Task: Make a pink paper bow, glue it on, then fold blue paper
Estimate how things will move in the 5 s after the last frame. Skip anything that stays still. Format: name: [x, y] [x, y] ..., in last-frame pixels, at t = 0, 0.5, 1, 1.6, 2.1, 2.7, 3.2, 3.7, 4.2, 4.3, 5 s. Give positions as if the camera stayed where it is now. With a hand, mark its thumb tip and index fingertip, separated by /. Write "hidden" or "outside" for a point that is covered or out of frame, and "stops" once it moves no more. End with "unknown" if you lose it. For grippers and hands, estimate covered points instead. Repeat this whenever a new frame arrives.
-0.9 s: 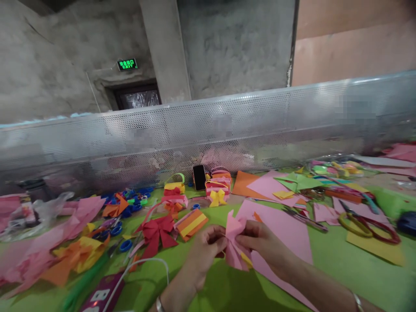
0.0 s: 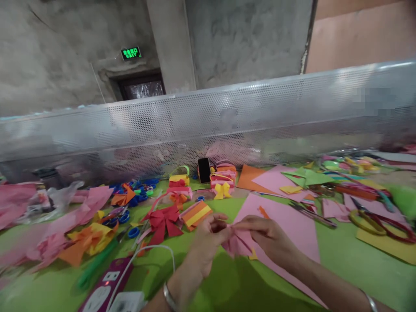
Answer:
folded pink paper bow piece: [237, 239] [235, 237] [237, 229] [234, 236] [232, 229] [224, 224] [224, 215] [232, 213] [227, 229] [227, 227] [218, 219]
small dark thread snips: [313, 214] [313, 214] [313, 214] [313, 214] [306, 209] [299, 205] [260, 216] [257, 218] [250, 228] [250, 225] [237, 225]
left hand: [236, 231]/[227, 220] [229, 225]/[233, 226] [234, 230]/[238, 227] [235, 223]/[233, 229] [234, 223]/[234, 228] [230, 221]/[231, 221] [223, 228]/[239, 219] [225, 224]/[222, 208] [243, 238]/[241, 234] [240, 233]/[238, 232] [231, 221]/[223, 220]
right hand: [246, 231]/[231, 229] [236, 230]/[244, 243] [239, 226]/[243, 237] [237, 225]/[247, 246] [269, 198]/[271, 209] [309, 209]/[309, 214] [242, 225]/[248, 235] [237, 226]/[249, 231] [241, 240]/[246, 243] [239, 236]/[244, 237] [234, 228]/[233, 232]

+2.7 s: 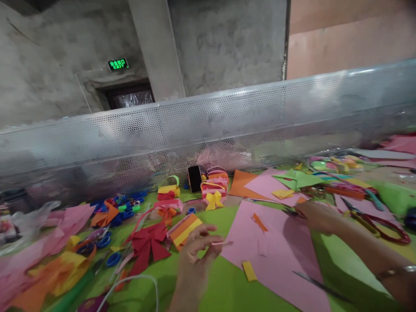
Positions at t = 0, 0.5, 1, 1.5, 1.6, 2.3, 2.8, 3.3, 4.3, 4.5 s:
folded pink paper bow piece: [214, 245] [212, 237] [223, 231] [217, 250] [217, 248] [207, 240] [208, 242] [207, 243] stops
small dark thread snips: [294, 212] [251, 234] [249, 236] [242, 248] [242, 244] [230, 245] stops
left hand: [220, 241]/[222, 241] [211, 253]/[228, 241] [215, 245]/[212, 225] [235, 262]/[233, 257] [231, 256]/[230, 253] [221, 242]/[213, 240] [222, 245]/[214, 242] unknown
right hand: [304, 216]/[305, 222] [233, 246]/[240, 257] [229, 246]/[242, 252] [234, 263]/[240, 266] [232, 258]/[237, 259] [226, 249]/[225, 253] [224, 250]/[216, 253] [224, 249]/[213, 247] [224, 250]/[213, 246] [224, 254]/[213, 241]

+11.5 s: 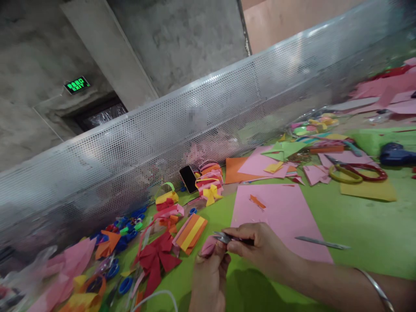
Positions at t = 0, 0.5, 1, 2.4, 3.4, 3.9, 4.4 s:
folded pink paper bow piece: hidden [215, 245] [219, 244] [218, 240] [234, 235] [237, 246] [216, 248]
small dark thread snips: [230, 239] [234, 230] [239, 224] [331, 203] stops
right hand: [227, 245]/[219, 249] [229, 232]/[227, 244] [230, 246]/[234, 244] [237, 234]/[224, 220] [241, 237]/[237, 232] [241, 240]/[225, 211] [239, 261]/[231, 240]

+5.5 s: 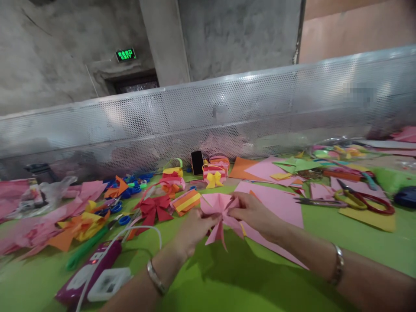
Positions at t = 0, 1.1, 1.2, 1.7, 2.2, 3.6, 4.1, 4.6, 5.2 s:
folded pink paper bow piece: [219, 217] [226, 219] [230, 218] [215, 209] [211, 206] [223, 215] [223, 215] [222, 212] [204, 198]
small dark thread snips: [321, 203] [321, 203] [321, 203] [321, 203] [263, 172] hidden hidden [222, 212] [226, 230]
left hand: [225, 217]/[225, 216] [229, 224]/[229, 218] [233, 223]/[231, 216] [218, 208]/[217, 202] [214, 211]/[214, 205] [226, 217]/[227, 209] [227, 218]/[227, 208] [223, 213]/[225, 213] [211, 204]/[210, 202]
right hand: [231, 214]/[225, 206] [230, 217]/[227, 212] [230, 217]/[226, 216] [293, 186]/[290, 182] [276, 180]/[271, 181] unknown

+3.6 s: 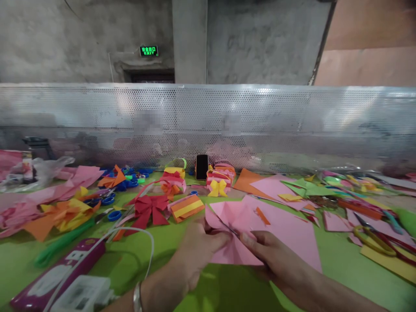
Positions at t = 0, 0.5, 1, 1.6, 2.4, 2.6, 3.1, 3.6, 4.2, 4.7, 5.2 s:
folded pink paper bow piece: [231, 231] [232, 232] [230, 228] [211, 207] [219, 220] [222, 221] [229, 226] [230, 227] [231, 227] [217, 222] hidden
small dark thread snips: hidden hidden [238, 229] [244, 259] [235, 231] [239, 232] [230, 224] [231, 226] [233, 231] [256, 237] [283, 207]
left hand: [234, 236]/[237, 225] [236, 237]/[236, 225] [232, 230]/[233, 230] [218, 216]/[217, 213] [230, 227]/[226, 220] [231, 227]/[228, 223] [238, 229]/[236, 221] [241, 233]/[240, 222] [242, 234]/[240, 230] [223, 222]/[221, 216] unknown

